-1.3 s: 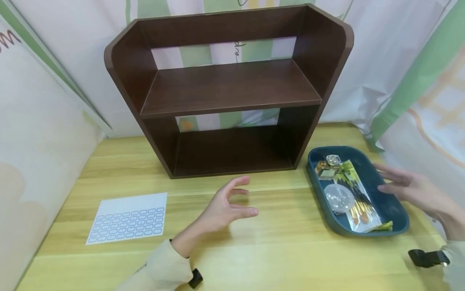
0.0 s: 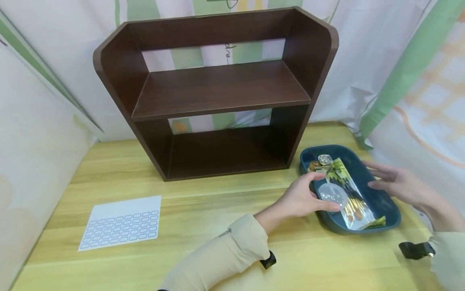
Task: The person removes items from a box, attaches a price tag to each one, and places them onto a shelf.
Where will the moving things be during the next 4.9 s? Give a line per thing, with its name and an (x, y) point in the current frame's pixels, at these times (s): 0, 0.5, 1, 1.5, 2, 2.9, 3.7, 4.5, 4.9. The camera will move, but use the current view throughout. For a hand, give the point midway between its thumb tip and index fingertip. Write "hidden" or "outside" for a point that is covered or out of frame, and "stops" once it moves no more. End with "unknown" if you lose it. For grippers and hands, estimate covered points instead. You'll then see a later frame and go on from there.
clear round jar of metal pieces: (333, 196) (334, 197) (335, 196) (335, 196) (336, 197) (340, 182) (292, 184) (240, 205) (225, 209)
left hand: (342, 189) (348, 188) (347, 191) (346, 196) (347, 197) (354, 181) (305, 182) (255, 202) (239, 208)

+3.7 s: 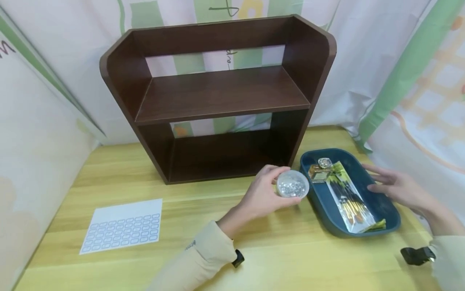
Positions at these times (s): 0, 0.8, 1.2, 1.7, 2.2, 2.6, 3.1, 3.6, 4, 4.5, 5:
clear round jar of metal pieces: (292, 186) (241, 207) (227, 212) (220, 213) stops
left hand: (306, 185) (256, 204) (241, 211) (233, 210) (231, 210) (221, 206) (175, 202) (125, 214) (96, 225) (99, 232) (99, 234)
right hand: (373, 175) (374, 173) (373, 174) (373, 173) (374, 173) (374, 171) (351, 159) (297, 164) (254, 171) (209, 183) (179, 193)

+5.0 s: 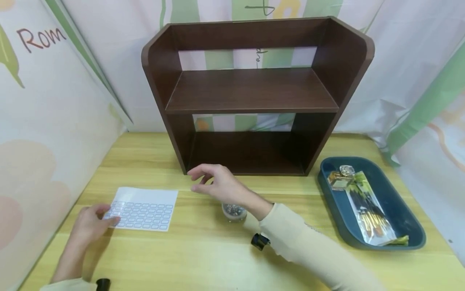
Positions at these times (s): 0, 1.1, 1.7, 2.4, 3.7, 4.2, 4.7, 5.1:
white sheet of blue-bordered labels: (142, 209) (146, 212) (150, 208) (155, 207) (159, 202) (159, 198) (160, 200) (159, 202)
left hand: (123, 212) (131, 191) (138, 185) (143, 183) (149, 177) (152, 175) (152, 178) (149, 180)
right hand: (200, 183) (160, 185) (149, 176) (156, 173) (156, 173) (158, 171) (157, 173) (156, 177)

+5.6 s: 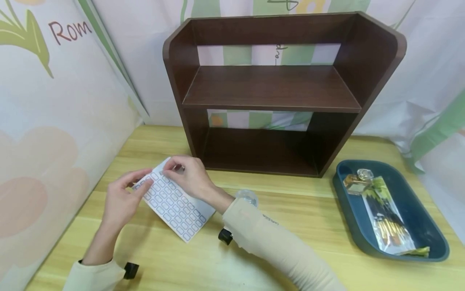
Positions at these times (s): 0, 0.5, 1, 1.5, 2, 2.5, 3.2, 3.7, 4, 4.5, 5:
white sheet of blue-bordered labels: (174, 200) (166, 198) (157, 200) (155, 199) (155, 198) (165, 203) stops
small price tag sticker: (161, 172) (180, 169) (212, 171) (236, 178) (248, 191) (246, 197) stops
left hand: (162, 175) (150, 179) (137, 185) (131, 193) (130, 196) (162, 177) (230, 192) (252, 200) (255, 203) stops
right hand: (174, 171) (191, 170) (222, 171) (249, 179) (260, 190) (258, 198) (258, 200) (258, 200) (260, 200) (260, 200) (342, 130)

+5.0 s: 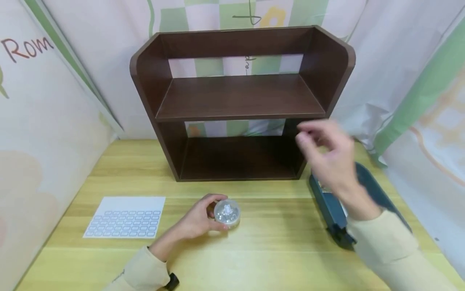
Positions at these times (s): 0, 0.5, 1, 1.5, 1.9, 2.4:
clear round jar of metal pieces: (227, 213) (226, 213) (215, 199) (200, 158) (197, 113) (199, 90)
small price tag sticker: (227, 209) (226, 206) (215, 192) (200, 150) (197, 104) (199, 81)
left hand: (237, 213) (237, 212) (227, 198) (210, 155) (207, 108) (209, 82)
right hand: (308, 132) (386, 46) (358, 45) stops

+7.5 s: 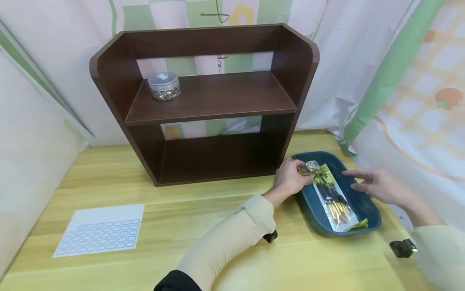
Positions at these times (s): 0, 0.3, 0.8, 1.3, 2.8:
amber glass perfume bottle: (307, 171) (308, 171) (308, 171) (310, 172) (264, 181)
left hand: (319, 171) (320, 171) (319, 172) (322, 171) (277, 180)

